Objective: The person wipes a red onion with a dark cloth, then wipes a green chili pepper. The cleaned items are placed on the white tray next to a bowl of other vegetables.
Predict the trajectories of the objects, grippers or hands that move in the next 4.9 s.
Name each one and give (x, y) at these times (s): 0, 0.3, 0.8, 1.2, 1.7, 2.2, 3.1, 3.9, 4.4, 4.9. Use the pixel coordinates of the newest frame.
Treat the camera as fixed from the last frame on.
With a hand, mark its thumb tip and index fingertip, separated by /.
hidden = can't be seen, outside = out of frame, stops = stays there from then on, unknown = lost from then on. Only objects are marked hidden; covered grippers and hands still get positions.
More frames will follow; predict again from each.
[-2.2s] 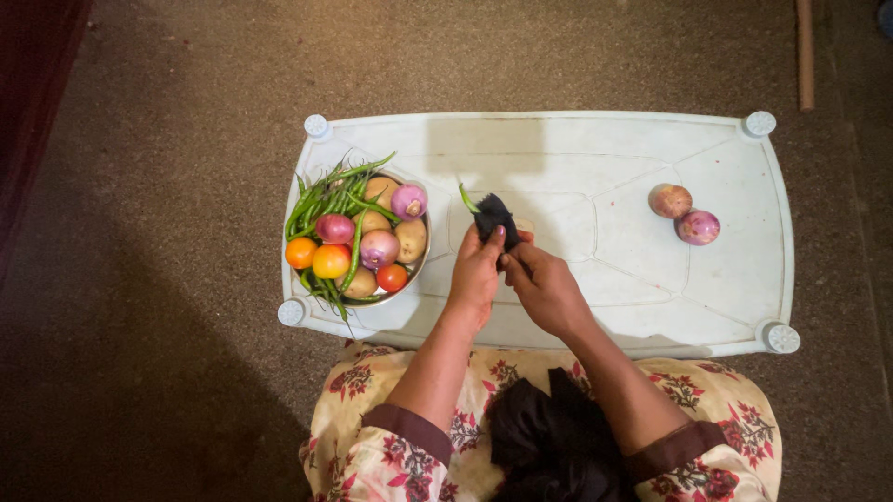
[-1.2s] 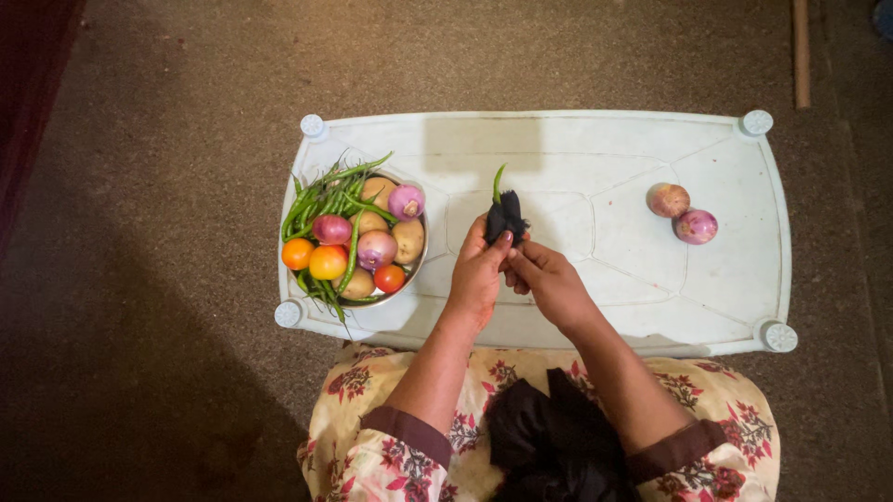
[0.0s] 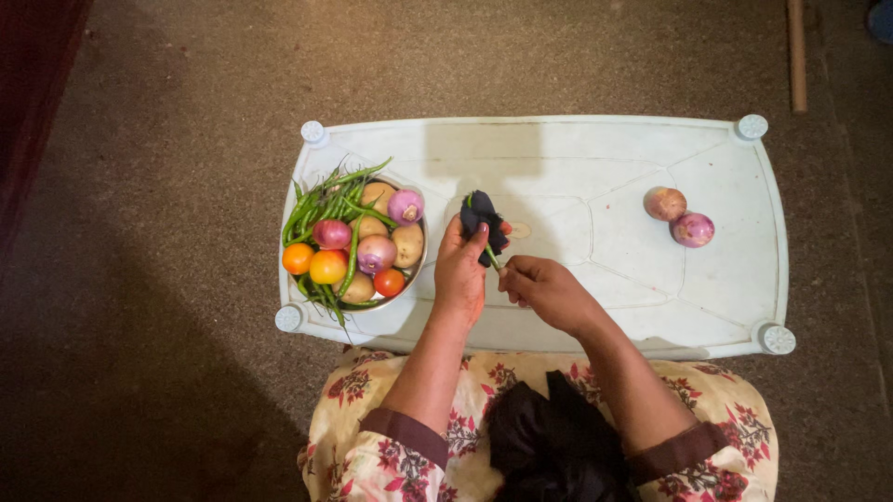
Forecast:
small black cloth: (483, 223) (490, 224) (506, 222) (506, 223) (501, 224) (492, 224) (479, 218) (486, 218) (511, 225) (512, 222)
green chili pepper: (487, 247) (486, 232) (492, 207) (492, 208) (484, 210) (485, 230) (490, 245) (492, 237) (508, 199) (505, 199)
left hand: (483, 224)/(488, 215) (490, 227)/(495, 218) (511, 235)/(516, 226) (510, 237)/(516, 229) (503, 232)/(510, 225) (495, 227)/(503, 221) (481, 220)/(487, 214) (487, 221)/(493, 215) (479, 221)/(521, 215) (516, 235)/(515, 217)
right hand: (504, 272)/(505, 292) (504, 263)/(501, 281) (514, 252)/(513, 272) (511, 259)/(508, 272) (510, 267)/(503, 271) (508, 271)/(503, 279) (513, 275)/(508, 283) (511, 265)/(512, 269) (521, 251)/(514, 263) (520, 253)/(511, 261)

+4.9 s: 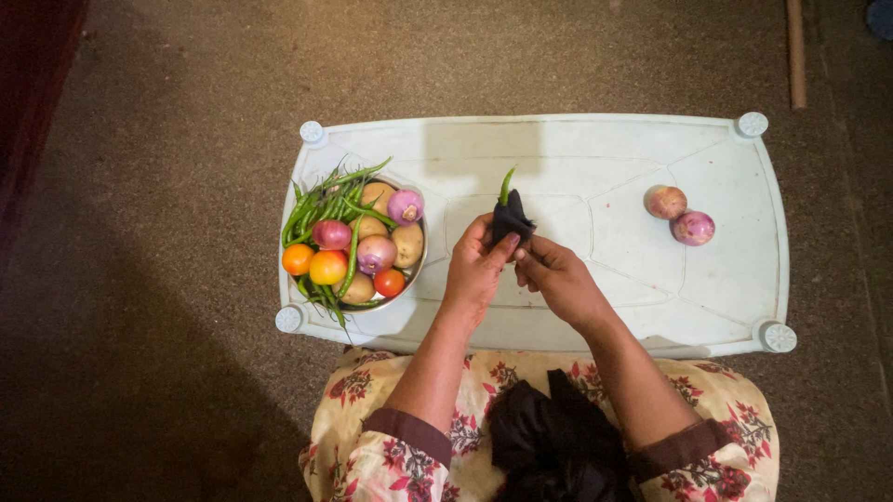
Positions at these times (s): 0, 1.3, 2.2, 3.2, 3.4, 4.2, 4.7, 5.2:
small black cloth: (511, 222) (498, 222) (488, 218) (418, 214) (431, 219) (494, 243) (494, 240) (488, 225)
green chili pepper: (504, 198) (501, 253) (498, 255) (504, 238) (525, 216) (542, 205) (534, 207) (534, 207)
left hand: (515, 234)/(514, 216) (503, 229)/(505, 216) (494, 223)/(496, 212) (421, 211)/(414, 196) (432, 212)/(431, 204) (495, 243)/(489, 229) (493, 240)/(489, 227) (483, 224)/(485, 209)
right hand: (519, 252)/(510, 261) (521, 274)/(515, 282) (525, 278)/(520, 285) (533, 268)/(530, 278) (541, 253)/(535, 263) (549, 233)/(541, 245) (542, 234)/(552, 228) (522, 234)/(525, 240)

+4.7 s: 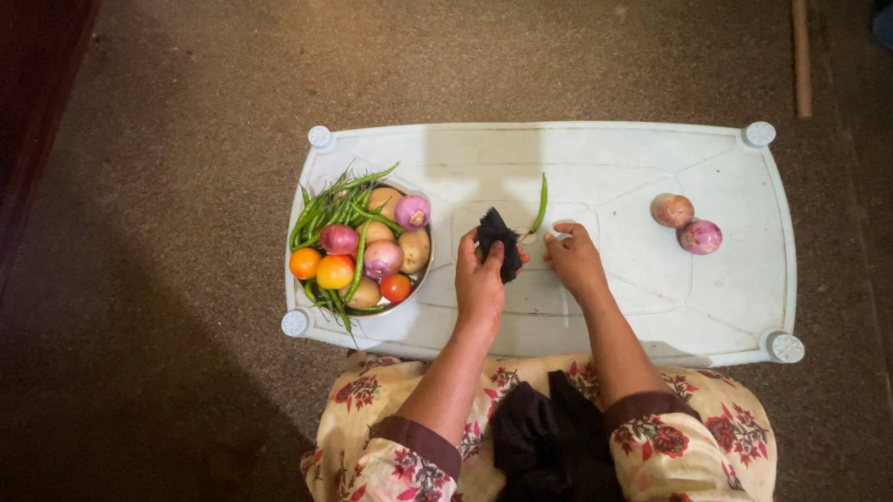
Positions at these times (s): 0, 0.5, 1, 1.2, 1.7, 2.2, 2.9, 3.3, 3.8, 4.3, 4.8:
long green chili pepper: (360, 261) (360, 261) (360, 261) (360, 261) (364, 265) (360, 266) (369, 273) (392, 289) (546, 243) (505, 240) (505, 214)
left hand: (498, 242)/(494, 228) (488, 225)/(490, 211) (481, 224)/(484, 202) (485, 227)/(489, 206) (499, 226)/(506, 212) (495, 226)/(503, 211) (489, 224)/(495, 211) (490, 226)/(502, 205) (449, 221)/(480, 199) (484, 231)/(502, 217) (485, 232)/(503, 217)
right hand: (546, 236)/(556, 230) (526, 236)/(529, 242) (408, 323)/(397, 305) (379, 334)/(360, 306) (374, 323)/(356, 305) (384, 321)/(370, 308) (404, 307)/(391, 301) (443, 331)/(432, 306) (593, 269)/(578, 260) (563, 257)/(563, 256) (542, 263)/(545, 264)

